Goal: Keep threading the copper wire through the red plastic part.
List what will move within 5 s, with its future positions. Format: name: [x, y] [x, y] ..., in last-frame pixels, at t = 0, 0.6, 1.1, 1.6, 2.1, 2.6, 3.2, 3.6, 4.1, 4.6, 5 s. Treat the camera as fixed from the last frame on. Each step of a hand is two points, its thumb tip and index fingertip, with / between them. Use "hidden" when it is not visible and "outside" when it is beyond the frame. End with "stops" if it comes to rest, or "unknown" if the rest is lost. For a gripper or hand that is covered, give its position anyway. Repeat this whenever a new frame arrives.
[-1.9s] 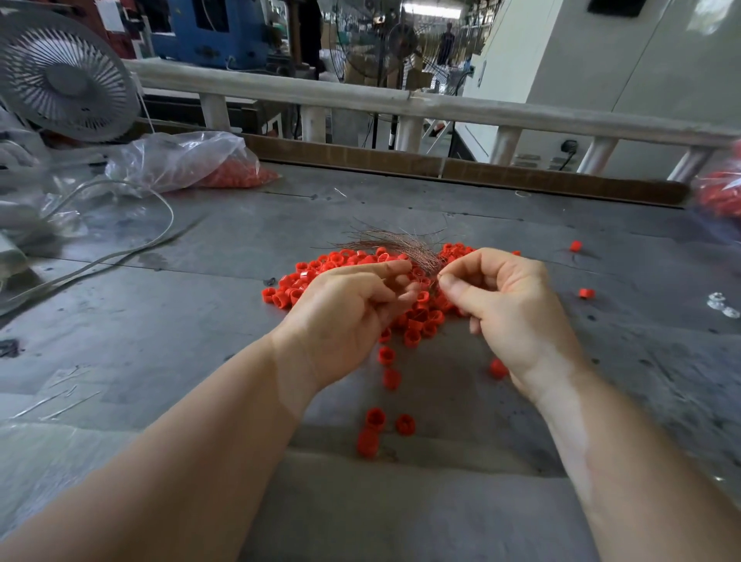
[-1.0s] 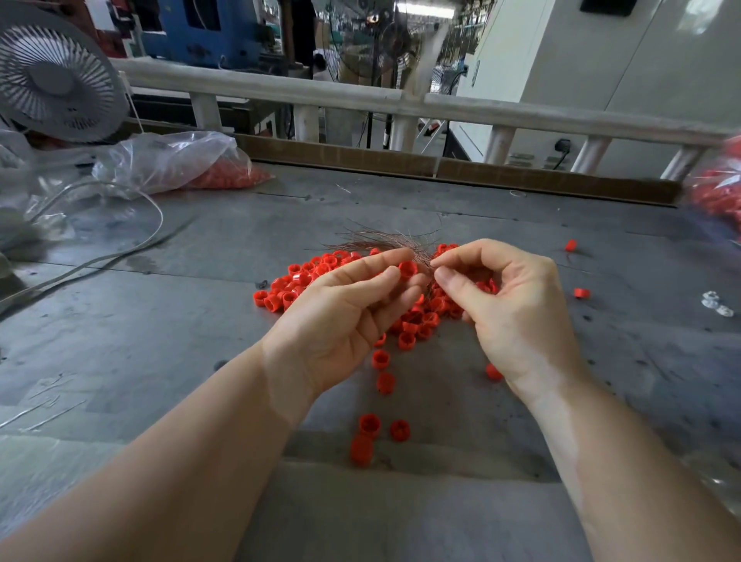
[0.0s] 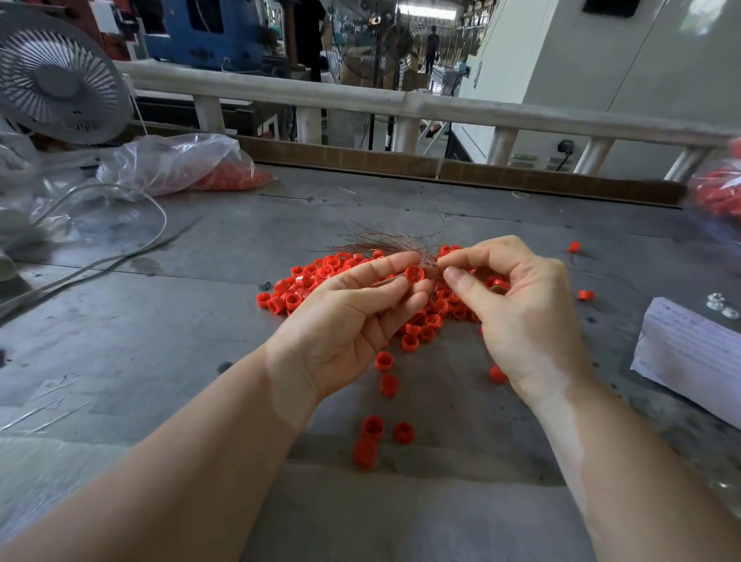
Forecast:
thin copper wire: [435, 269] [437, 267] [433, 266] [432, 271] [430, 279] [429, 282] [426, 283] [431, 274] stops
right hand: [439, 268]/[435, 261] [445, 266]/[433, 258] [438, 266]/[437, 260] [434, 272]/[433, 263] [426, 281]/[425, 272] [427, 284]/[423, 276] [424, 283]/[420, 276] [429, 274]/[430, 269] [429, 276]/[438, 272] [434, 288]/[437, 287] [433, 279]/[427, 281]

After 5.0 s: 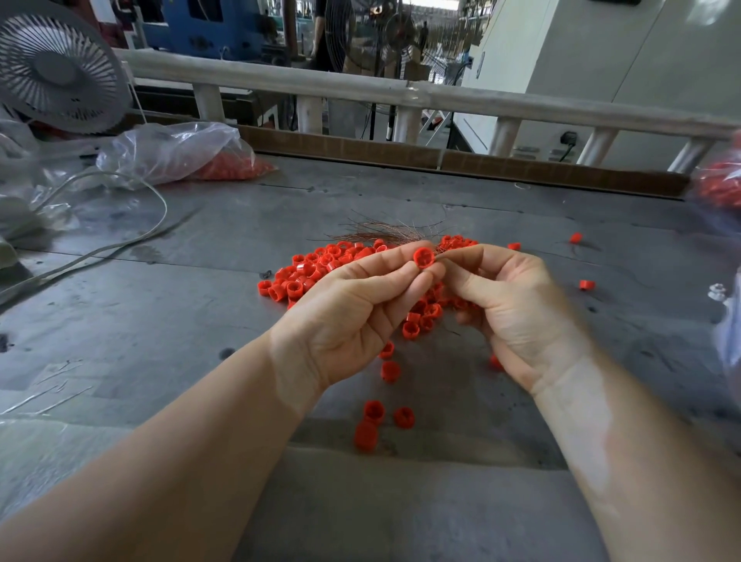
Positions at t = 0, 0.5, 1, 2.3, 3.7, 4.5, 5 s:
red plastic plug: hidden hidden hidden [450, 242] [454, 239] [428, 253] [428, 252]
thin copper wire: [438, 262] [439, 277] hidden hidden [433, 334] stops
left hand: [418, 276]/[440, 252] [419, 266]/[438, 243] [411, 274]/[422, 257] [423, 271]/[441, 249] [424, 262]/[441, 245] stops
right hand: [435, 265]/[428, 267] [436, 276]/[429, 270] [464, 287]/[465, 287] [450, 251]/[450, 238] [466, 237]/[452, 242] [434, 253]/[431, 254] [434, 253]/[432, 252]

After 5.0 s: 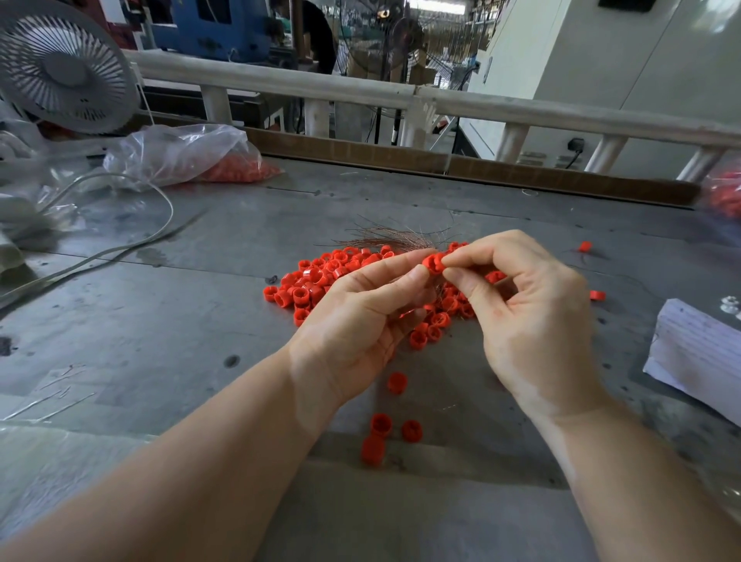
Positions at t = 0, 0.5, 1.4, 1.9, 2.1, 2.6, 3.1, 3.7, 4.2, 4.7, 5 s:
right hand: [446, 263]/[443, 262] [448, 266]/[440, 264] [438, 268]/[436, 267] [442, 262]/[447, 255] [442, 260]/[447, 256] [451, 260]/[458, 264] [454, 257]/[462, 267] [449, 262]/[450, 266] [452, 263]/[449, 263] [448, 256]/[449, 254] [455, 252]/[450, 259]

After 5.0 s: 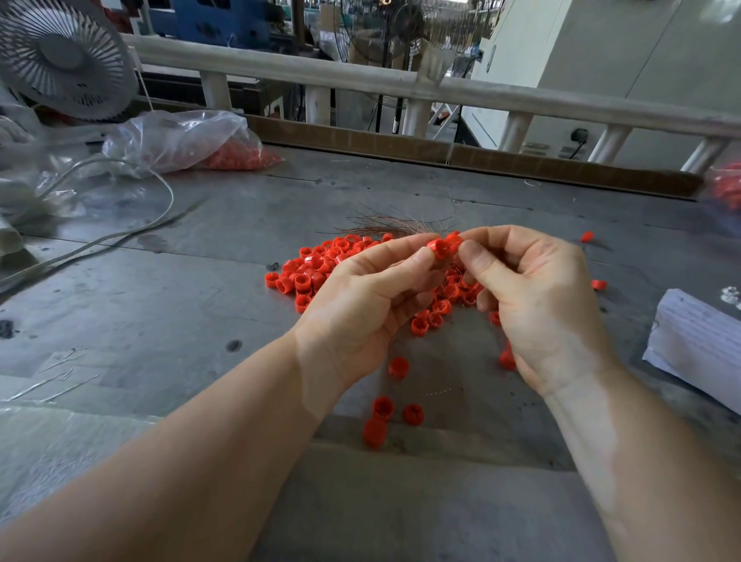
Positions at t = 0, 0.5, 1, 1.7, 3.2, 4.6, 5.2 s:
red plastic plug: [454, 241] [459, 236] [460, 239] [461, 242] [454, 242] [441, 252] [439, 251]
thin copper wire: [443, 338] [441, 334] [444, 339] [442, 338] [440, 334] [420, 349] [414, 355]

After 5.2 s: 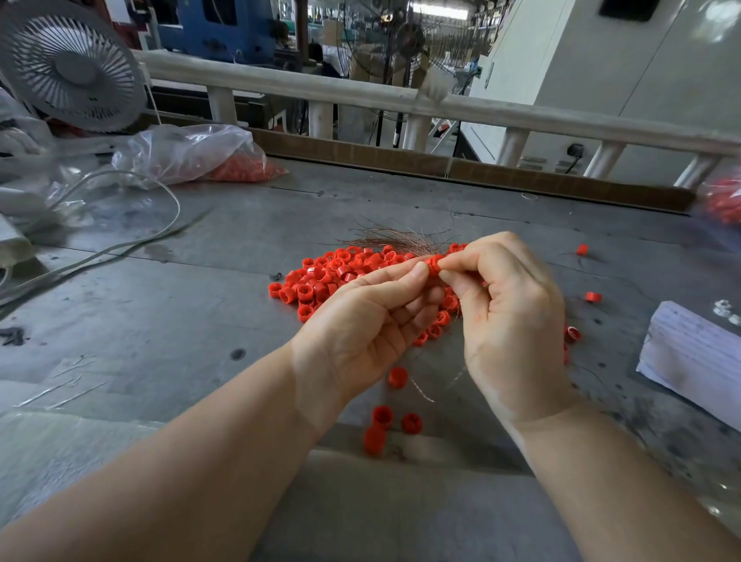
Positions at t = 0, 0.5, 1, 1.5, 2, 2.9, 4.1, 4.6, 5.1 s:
thin copper wire: [413, 365] [422, 352] [420, 356] [411, 367] [421, 362] [440, 352] stops

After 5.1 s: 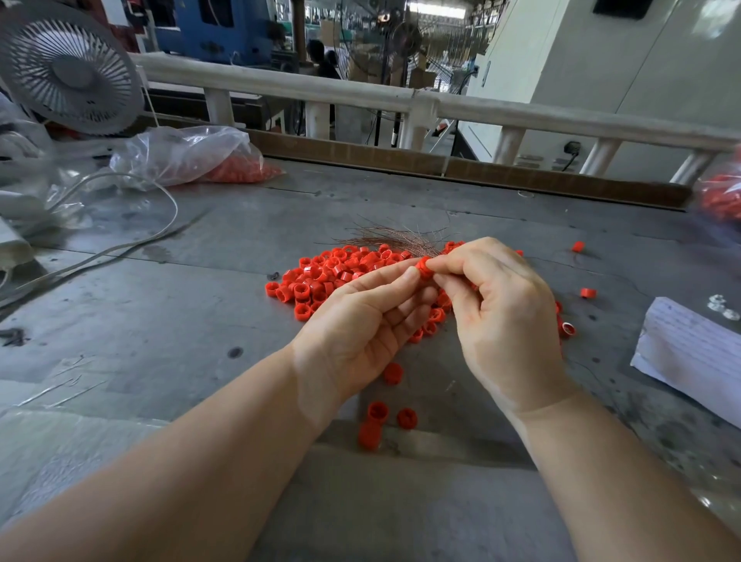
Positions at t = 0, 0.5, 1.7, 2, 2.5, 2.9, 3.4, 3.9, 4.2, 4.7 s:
red plastic plug: [428, 267] [429, 265] [435, 260] [437, 260] [448, 255] stops
left hand: [422, 277]/[434, 265] [423, 278]/[439, 263] [430, 274]/[442, 254] [430, 276]/[447, 261] [426, 272]/[440, 255] stops
right hand: [443, 266]/[433, 264] [440, 269]/[436, 265] [429, 265]/[432, 262] [433, 260]/[435, 261] [452, 252]/[448, 257] stops

